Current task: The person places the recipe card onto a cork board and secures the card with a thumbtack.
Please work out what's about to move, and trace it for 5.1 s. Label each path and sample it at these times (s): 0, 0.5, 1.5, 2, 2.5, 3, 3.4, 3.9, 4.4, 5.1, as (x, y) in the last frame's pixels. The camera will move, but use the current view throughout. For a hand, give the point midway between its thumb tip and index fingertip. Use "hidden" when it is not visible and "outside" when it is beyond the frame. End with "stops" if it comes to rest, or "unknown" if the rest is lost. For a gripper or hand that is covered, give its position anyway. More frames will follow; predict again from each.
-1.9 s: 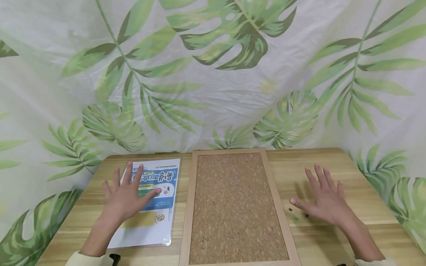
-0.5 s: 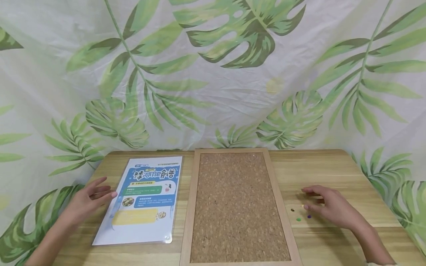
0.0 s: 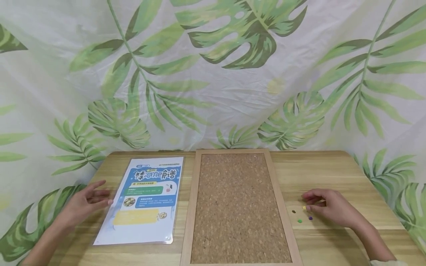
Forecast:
laminated recipe card: (144, 199) (144, 199) (146, 199) (145, 199) (146, 202) (144, 199) (143, 194) (151, 190) (177, 189) (206, 195)
yellow thumbtack: (304, 208) (304, 208) hidden hidden (301, 202) (293, 199) (286, 197) (283, 195) (280, 194) (272, 190)
left hand: (103, 189) (105, 191) (107, 193) (107, 195) (108, 196) (105, 192) (101, 188) (110, 185) (139, 183) (168, 184)
right hand: (293, 202) (292, 206) (291, 206) (291, 205) (289, 199) (282, 197) (277, 194) (273, 192) (271, 190) (263, 187)

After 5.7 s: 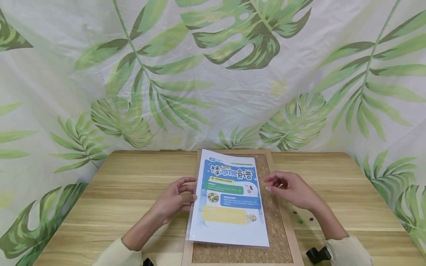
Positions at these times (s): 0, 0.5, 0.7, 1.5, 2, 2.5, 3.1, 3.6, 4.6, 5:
laminated recipe card: (228, 197) (238, 199) stops
left hand: (190, 187) (199, 193) stops
right hand: (258, 185) (255, 184) (251, 183) (231, 173) (219, 168) (212, 164) (205, 162) (204, 160) (203, 157) (203, 157)

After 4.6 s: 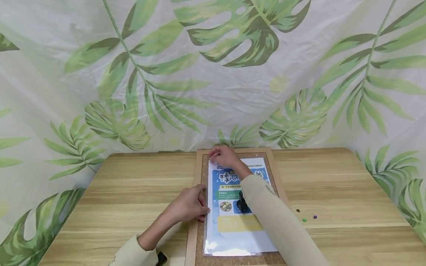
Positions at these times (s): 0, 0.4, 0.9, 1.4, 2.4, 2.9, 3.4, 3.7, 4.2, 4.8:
right hand: (203, 157) (203, 157) (202, 157) (202, 157) (207, 159) (216, 167) (227, 175) (235, 178) (247, 185) (268, 193)

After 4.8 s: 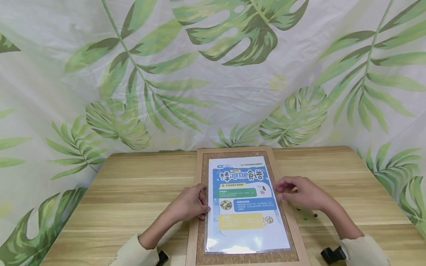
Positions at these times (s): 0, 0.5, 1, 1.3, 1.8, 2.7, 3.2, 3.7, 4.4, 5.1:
dark brown thumbtack: (299, 208) (299, 208) (299, 208) (299, 208) (299, 208) (298, 209) (299, 200) (294, 194) (285, 185) (275, 176)
right hand: (268, 192) (279, 198) (287, 204) (288, 207) (287, 208) (288, 209) (288, 200) (285, 192) (276, 183) (267, 174)

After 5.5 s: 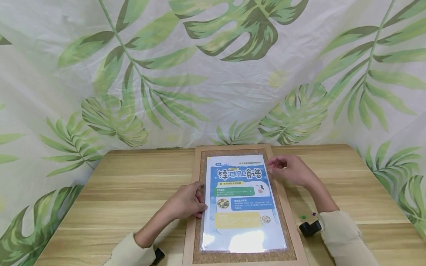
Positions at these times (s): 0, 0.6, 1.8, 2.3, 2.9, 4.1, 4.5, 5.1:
right hand: (261, 167) (257, 164) (255, 155) (253, 154) stops

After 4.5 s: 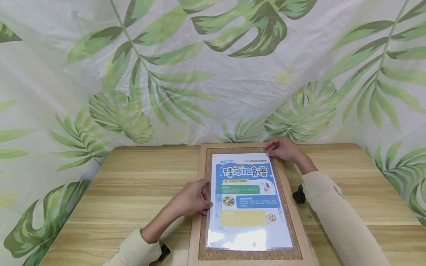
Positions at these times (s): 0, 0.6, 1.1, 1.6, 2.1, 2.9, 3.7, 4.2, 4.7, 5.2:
right hand: (258, 151) (257, 151) (259, 153) (262, 159) (268, 168) (279, 188) (292, 206) (298, 213) stops

